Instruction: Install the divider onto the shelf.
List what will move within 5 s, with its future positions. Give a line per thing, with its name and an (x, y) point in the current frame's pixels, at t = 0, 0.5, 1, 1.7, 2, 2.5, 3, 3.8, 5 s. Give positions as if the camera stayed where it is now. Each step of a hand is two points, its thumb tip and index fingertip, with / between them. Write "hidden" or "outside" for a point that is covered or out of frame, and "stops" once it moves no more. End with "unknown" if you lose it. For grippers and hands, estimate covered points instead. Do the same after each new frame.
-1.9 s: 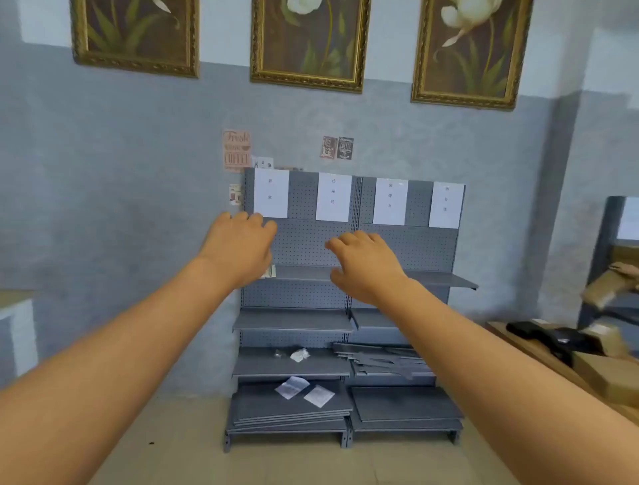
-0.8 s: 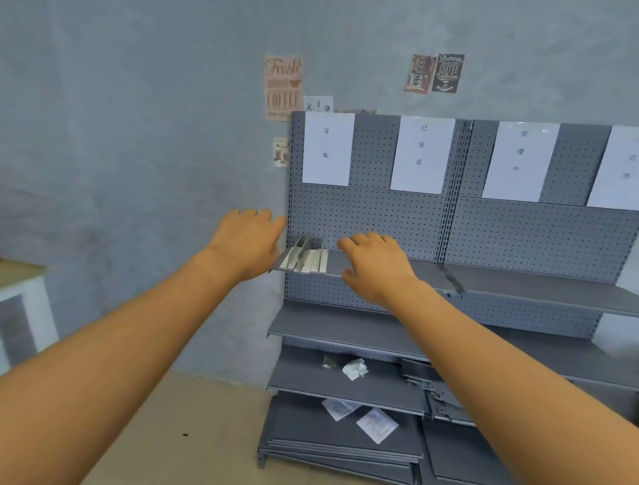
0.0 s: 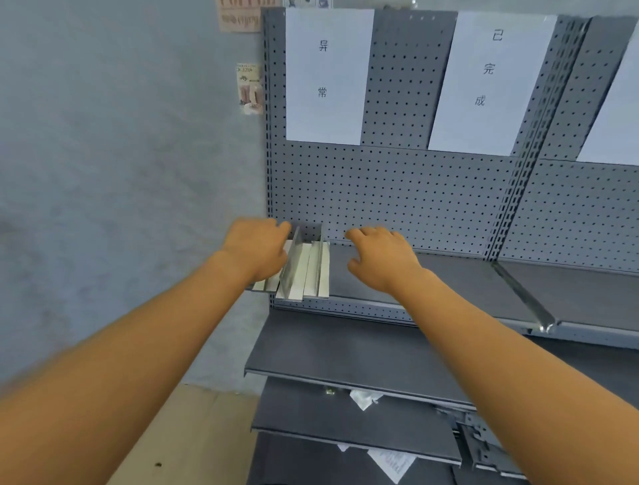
cream and clear shelf divider: (318, 266) (319, 257) (318, 260) (371, 197) (445, 181) outside outside outside outside
cream and clear shelf divider: (296, 268) (300, 257) (299, 257) (335, 192) (392, 184) (573, 202) outside (627, 261) (623, 280)
left hand: (283, 240)/(279, 229) (292, 268)/(288, 267) (289, 274)/(289, 266) (317, 209)/(313, 206) (373, 201)/(368, 198) (541, 225)/(535, 219) (616, 199)/(607, 189) (621, 268)/(613, 268) (622, 290)/(617, 290)
right hand: (351, 255)/(350, 233) (311, 269)/(321, 267) (329, 277)/(330, 270) (399, 234)/(398, 212) (479, 226)/(477, 197) outside outside outside outside

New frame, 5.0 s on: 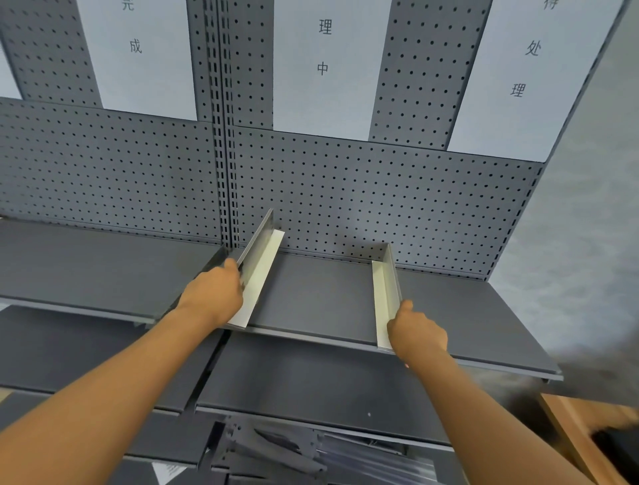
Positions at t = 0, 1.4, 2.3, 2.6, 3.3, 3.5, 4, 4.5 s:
cream and clear shelf divider: (387, 297) (402, 289) stops
cream and clear shelf divider: (258, 267) (199, 277) (205, 277) (206, 275) stops
left hand: (232, 278)/(229, 279) (165, 280)/(163, 282) (176, 277)/(170, 281) (179, 276)/(167, 272) (5, 293)/(5, 281) outside outside outside
right hand: (406, 324)/(406, 312) (274, 331)/(278, 311) (274, 331)/(276, 311) (274, 332)/(277, 310) (99, 288)/(99, 270) outside outside outside

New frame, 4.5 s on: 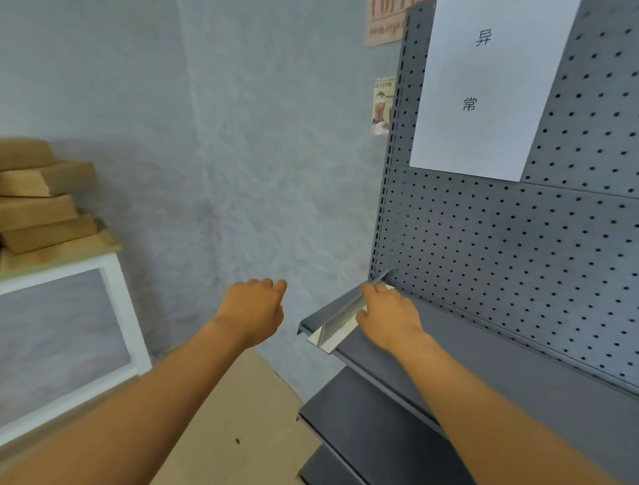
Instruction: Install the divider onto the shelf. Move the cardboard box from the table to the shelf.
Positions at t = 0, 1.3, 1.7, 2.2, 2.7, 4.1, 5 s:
cream and clear shelf divider: (345, 316) (386, 299) (470, 322) (513, 373) (503, 392) (477, 416) hidden
left hand: (282, 293)/(279, 283) (332, 306)/(337, 300) (386, 335)/(390, 327) (386, 373)/(396, 356) (389, 373)/(390, 361) (370, 270)/(373, 256) outside
right hand: (364, 305)/(363, 288) (382, 307)/(392, 300) (479, 340)/(491, 332) (531, 392)/(539, 384) (518, 412)/(527, 404) (426, 288)/(426, 269) outside

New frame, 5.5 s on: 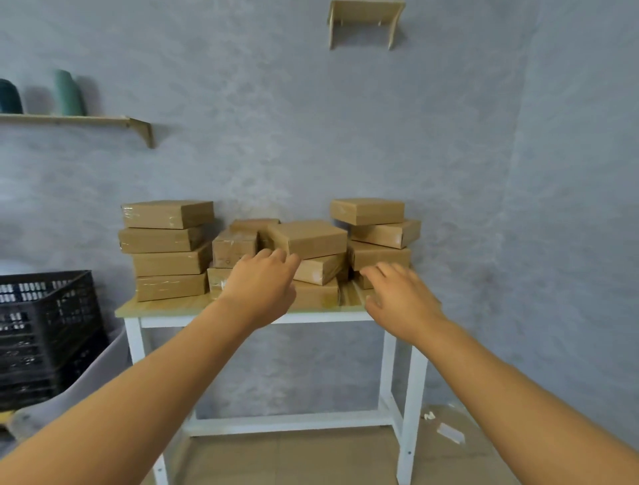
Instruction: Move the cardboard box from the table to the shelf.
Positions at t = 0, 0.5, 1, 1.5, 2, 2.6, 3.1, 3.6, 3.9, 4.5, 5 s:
flat cardboard box with shipping label and red-bordered sticker: (308, 239) (308, 239) (308, 239) (308, 240) (308, 216) (311, 186) (300, 169) (286, 180) (291, 178) (302, 168) (296, 185)
left hand: (296, 274)/(298, 257) (285, 244)/(288, 236) (285, 230)/(279, 225) (286, 232)/(274, 241) (292, 211)/(275, 213) (291, 189)/(275, 181) (313, 179)/(300, 185) (287, 179)/(266, 190) (275, 177)/(264, 181) (263, 178)/(257, 187) (278, 188)/(277, 193)
right hand: (370, 289)/(360, 267) (336, 246)/(331, 236) (334, 231)/(335, 222) (331, 228)/(339, 228) (333, 215)/(339, 215) (337, 193)/(338, 191) (304, 193)/(326, 169) (295, 193)/(289, 183) (313, 191)/(319, 180) (317, 179)/(314, 189) (326, 190)/(323, 195)

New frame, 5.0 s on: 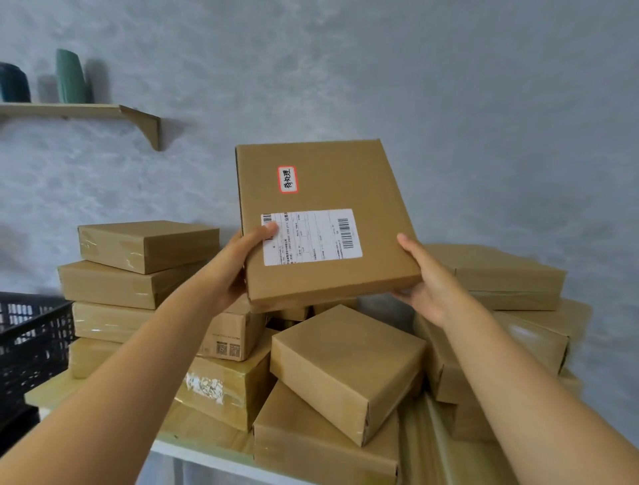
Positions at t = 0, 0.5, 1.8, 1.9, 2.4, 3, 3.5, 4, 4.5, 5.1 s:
flat cardboard box with shipping label and red-bordered sticker: (324, 222) (318, 205) (328, 252) (335, 260) (451, 300) hidden hidden hidden hidden hidden
left hand: (279, 227)/(284, 235) (271, 225)/(282, 238) (258, 231)/(271, 233) (265, 237)/(278, 239) (360, 260)/(374, 261) unknown
right hand: (395, 237)/(389, 245) (353, 240)/(347, 251) (406, 247)/(391, 246) (412, 255)/(398, 255) (588, 308)/(560, 306) unknown

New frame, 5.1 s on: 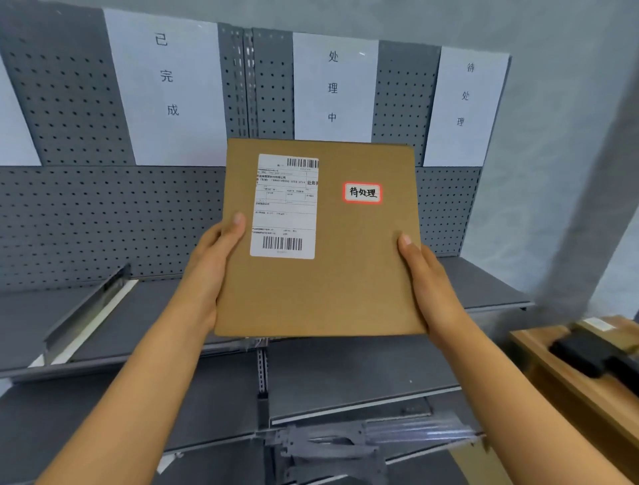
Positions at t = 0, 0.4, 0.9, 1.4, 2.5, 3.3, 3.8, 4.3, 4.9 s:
flat cardboard box with shipping label and red-bordered sticker: (321, 238) (391, 207) (473, 201) (483, 249) (480, 258) hidden hidden hidden hidden
left hand: (244, 214)/(250, 220) (333, 189)/(324, 197) (427, 187)/(407, 198) (448, 241)/(431, 250) (434, 237)/(421, 230) (100, 449)/(57, 440) unknown
right hand: (401, 231)/(387, 237) (445, 209)/(428, 214) (514, 198)/(493, 211) (505, 236)/(496, 252) (458, 236)/(447, 228) (217, 328)/(174, 311) outside unknown

